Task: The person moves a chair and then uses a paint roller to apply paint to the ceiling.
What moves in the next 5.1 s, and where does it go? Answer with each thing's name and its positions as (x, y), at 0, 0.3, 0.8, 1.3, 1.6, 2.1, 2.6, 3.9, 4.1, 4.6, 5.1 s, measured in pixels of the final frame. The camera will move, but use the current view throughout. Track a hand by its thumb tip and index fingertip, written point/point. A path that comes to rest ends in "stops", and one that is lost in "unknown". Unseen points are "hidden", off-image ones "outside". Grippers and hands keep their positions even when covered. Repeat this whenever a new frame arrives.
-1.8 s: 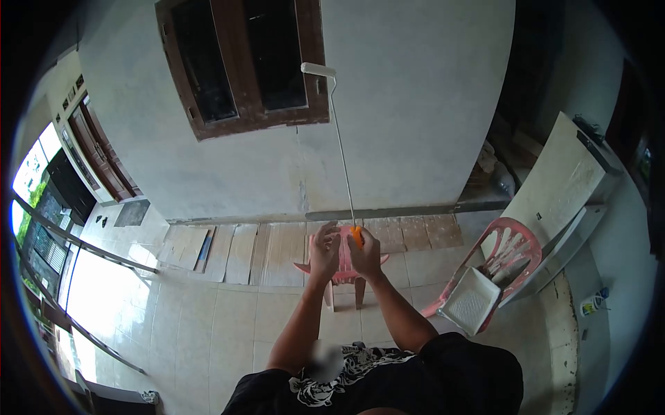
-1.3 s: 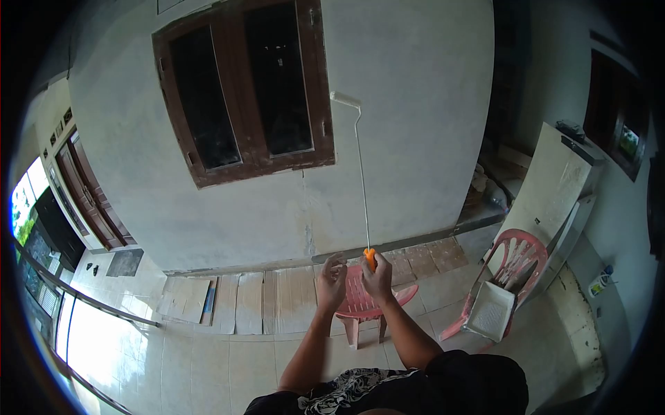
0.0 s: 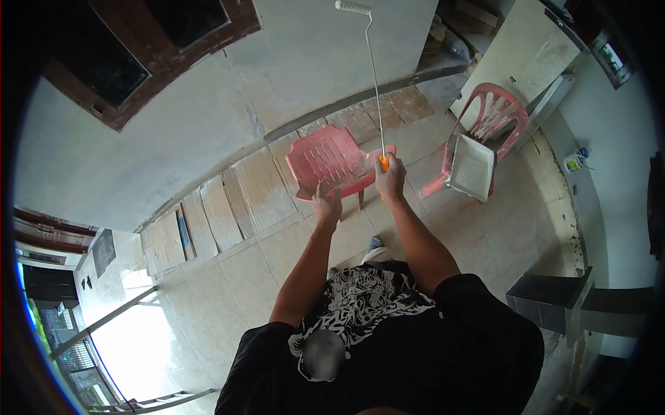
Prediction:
long paint roller with orange handle: (376, 88) (385, 87) (377, 109) (377, 106) (394, 93) (433, 82) (430, 86) (343, 25) (338, 21) (329, 10) outside
red plastic chair: (330, 166) (330, 166) (330, 166) (335, 169) (345, 158) (375, 141) (384, 141) (398, 146) stops
left hand: (339, 190)/(326, 178) (339, 184)/(317, 177) (317, 192)/(288, 194) (322, 195)/(320, 194) (332, 181)/(327, 178) (366, 155)/(360, 152) (383, 156)/(376, 155) (321, 84)/(326, 81) (314, 76)/(319, 73) (295, 60)/(301, 56) (314, 38)/(318, 35)
right hand: (375, 158)/(383, 157) (383, 143)/(391, 143) (380, 143)/(385, 143) (383, 140)/(388, 141) (397, 128)/(403, 132) (430, 119)/(435, 122) (432, 123)/(436, 124) (326, 65)/(331, 71) (320, 59)/(325, 66) (304, 44)/(309, 52) (320, 21)/(325, 26)

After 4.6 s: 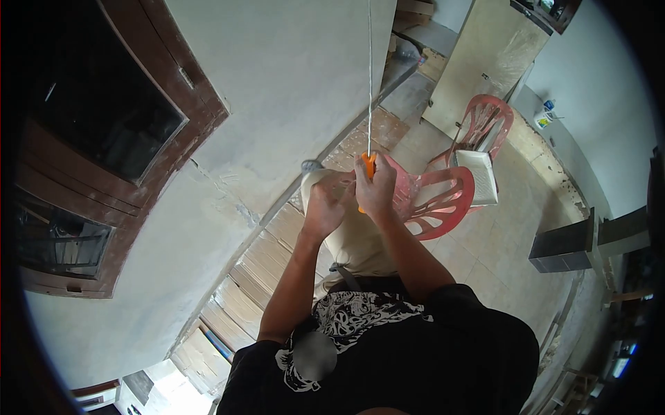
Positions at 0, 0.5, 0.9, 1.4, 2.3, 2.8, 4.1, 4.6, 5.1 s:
long paint roller with orange handle: (370, 93) (368, 48) (415, 37) outside outside outside hidden hidden hidden
left hand: (353, 185)/(354, 174) (355, 138)/(355, 130) (403, 104)/(402, 97) (455, 29)/(457, 22) outside outside unknown
right hand: (355, 157)/(362, 165) (357, 110)/(364, 116) (409, 85)/(412, 91) (461, 19)/(463, 24) outside outside unknown

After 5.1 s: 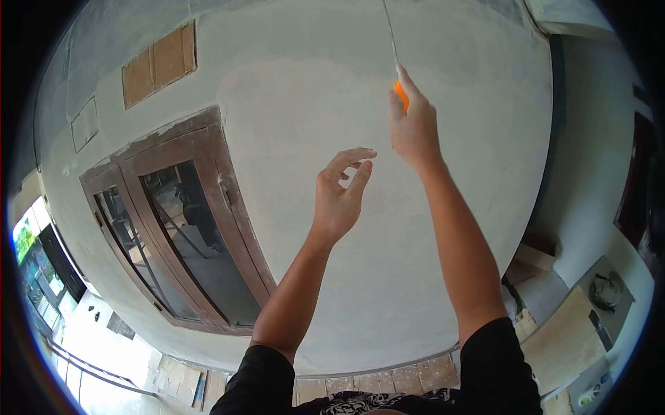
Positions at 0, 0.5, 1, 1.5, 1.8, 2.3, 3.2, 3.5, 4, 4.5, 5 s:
long paint roller with orange handle: (394, 47) (392, 96) (376, 93) (362, 55) (360, 70) (359, 77) (368, 104) (370, 111) (389, 108) (406, 109) (417, 109)
left hand: (368, 163)/(372, 154) (357, 177)/(362, 175) (353, 170)/(358, 168) (333, 160)/(338, 158) (333, 160)/(337, 158) (343, 159)/(347, 158) (355, 177)/(359, 176) (355, 181)/(358, 179) (364, 184)/(367, 182) (365, 189)/(367, 187) (386, 190)/(389, 188)
right hand: (396, 94)/(403, 70) (393, 167)/(403, 137) (376, 170)/(387, 136) (361, 122)/(373, 89) (358, 143)/(370, 110) (365, 152)/(371, 114) (372, 174)/(380, 139) (373, 174)/(381, 142) (389, 168)/(398, 138) (403, 171)/(412, 144) (411, 169)/(421, 142)

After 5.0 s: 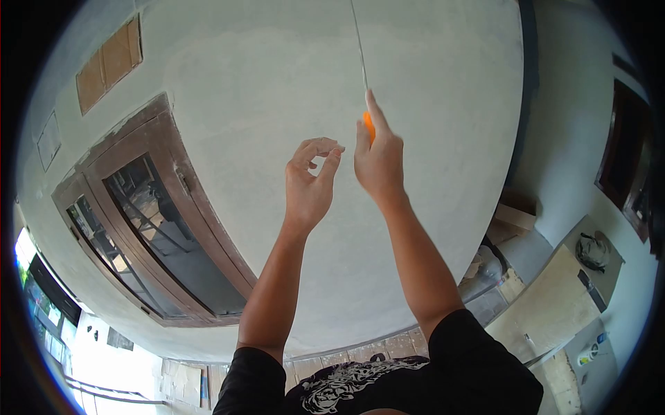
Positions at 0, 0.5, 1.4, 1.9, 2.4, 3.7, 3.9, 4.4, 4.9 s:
long paint roller with orange handle: (364, 62) (374, 67) (384, 56) (389, 11) outside (349, 47) (350, 23) (331, 8) (330, 11)
left hand: (336, 151)/(340, 149) (347, 147)/(350, 143) (364, 139)/(365, 137) (360, 129)/(362, 129) (351, 126)/(354, 125) (332, 131)/(334, 127) (323, 123)/(326, 120) (302, 123)/(306, 119) (304, 132)/(307, 128)
right hand: (363, 125)/(372, 96) (370, 112)/(379, 86) (380, 115)/(390, 90) (392, 70)/(399, 28) (377, 52)/(385, 15) (351, 136)/(361, 88) (353, 103)/(362, 58) (330, 90)/(343, 43) (334, 86)/(341, 39)

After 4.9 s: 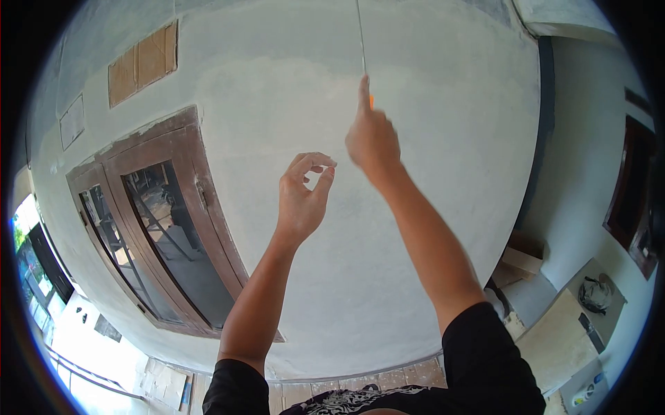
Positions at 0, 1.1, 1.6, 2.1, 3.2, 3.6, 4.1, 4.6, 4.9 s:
long paint roller with orange handle: (364, 52) (322, 28) (305, 79) (286, 26) (328, 76) (342, 107) (353, 96) (378, 109) (390, 105)
left hand: (329, 170)/(332, 166) (298, 166)/(301, 161) (288, 177)/(291, 172) (273, 165)/(275, 158) (286, 185)/(289, 179) (289, 186)/(291, 181) (308, 186)/(310, 181) (335, 190)/(336, 185) (347, 190)/(348, 187)
right hand: (360, 126)/(372, 81) (326, 83)/(332, 43) (310, 160)/(319, 116) (289, 80)/(295, 38) (338, 141)/(340, 99) (345, 178)/(353, 139) (351, 166)/(361, 129) (376, 183)/(385, 149) (388, 171)/(397, 136)

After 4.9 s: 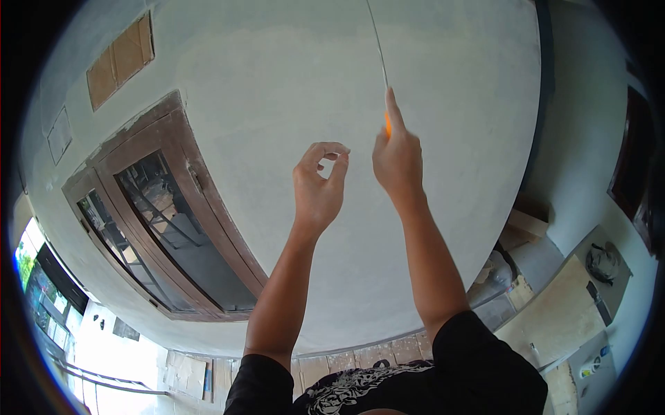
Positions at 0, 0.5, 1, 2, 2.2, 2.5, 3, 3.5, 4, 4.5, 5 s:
long paint roller with orange handle: (382, 62) (397, 79) (418, 80) (424, 54) (426, 82) (432, 75) (452, 42) (449, 64) (424, 65) (418, 36) (419, 22)
left hand: (343, 155)/(345, 152) (357, 157)/(359, 154) (385, 154)/(386, 150) (390, 134)/(392, 130) (397, 139)/(397, 133) (431, 135)/(439, 141) (430, 113)/(435, 115) (369, 108)/(384, 120) (387, 101)/(398, 116) (362, 104)/(373, 118) (376, 114)/(382, 130)
right hand: (386, 133)/(393, 95) (395, 147)/(405, 111) (412, 137)/(423, 98) (416, 118)/(432, 82) (418, 160)/(434, 123) (425, 160)/(441, 123) (441, 113)/(456, 81) (439, 148)/(455, 106) (417, 167)/(428, 115) (417, 128)/(429, 77) (416, 95)/(428, 50)

